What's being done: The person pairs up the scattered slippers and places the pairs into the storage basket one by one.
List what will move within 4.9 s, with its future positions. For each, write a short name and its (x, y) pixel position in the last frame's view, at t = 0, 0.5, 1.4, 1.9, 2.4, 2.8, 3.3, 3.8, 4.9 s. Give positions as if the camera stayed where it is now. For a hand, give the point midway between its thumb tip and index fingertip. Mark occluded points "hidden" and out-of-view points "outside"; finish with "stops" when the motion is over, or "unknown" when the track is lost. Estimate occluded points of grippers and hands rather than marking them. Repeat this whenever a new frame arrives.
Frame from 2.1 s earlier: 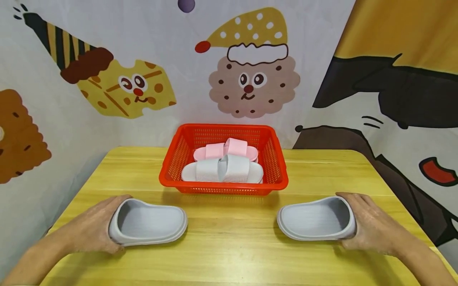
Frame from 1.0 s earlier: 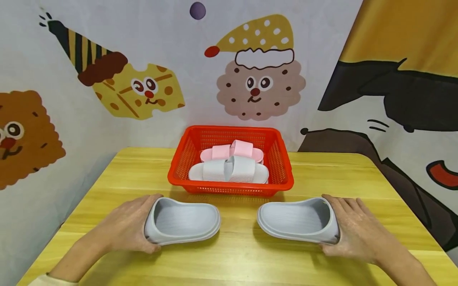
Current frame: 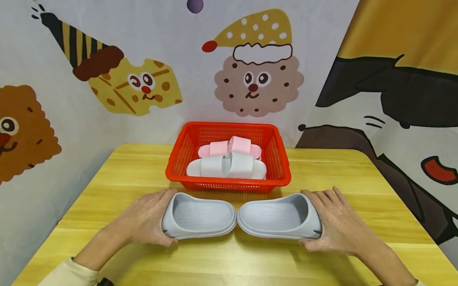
light gray slide slipper: (195, 217) (202, 224) (209, 230) (211, 235) (215, 236) (217, 236) (218, 235) (218, 235) (223, 233)
light gray slide slipper: (283, 218) (272, 218) (260, 220) (256, 217) (252, 218) (248, 217) (241, 220) stops
left hand: (178, 217) (187, 222) (204, 225) (208, 224) (214, 225) (216, 224) (219, 226) (219, 227) (226, 225)
right hand: (301, 218) (289, 219) (276, 218) (272, 217) (266, 218) (263, 218) (254, 221) stops

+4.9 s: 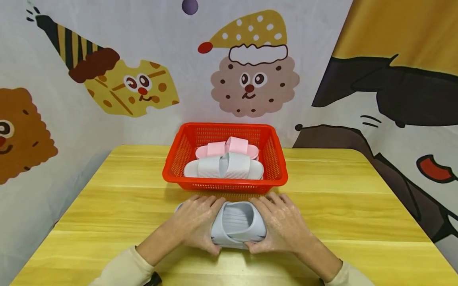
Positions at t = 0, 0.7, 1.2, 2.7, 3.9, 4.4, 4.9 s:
light gray slide slipper: (220, 234) (219, 232) (220, 230) (213, 232) (201, 232) (196, 212) (202, 176)
light gray slide slipper: (238, 222) (237, 219) (238, 217) (235, 217) (225, 217) (221, 196) (222, 158)
left hand: (223, 225) (223, 225) (223, 222) (217, 221) (205, 219) (202, 199) (203, 167)
right hand: (249, 222) (247, 221) (246, 218) (260, 179) unknown

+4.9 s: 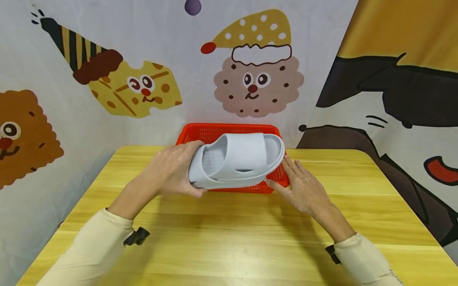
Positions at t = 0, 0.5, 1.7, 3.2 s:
light gray slide slipper: (205, 177) (212, 159) (221, 146) (226, 146)
light gray slide slipper: (225, 159) (231, 142) (236, 134) (238, 136)
left hand: (207, 168) (214, 153) (224, 140) (223, 142)

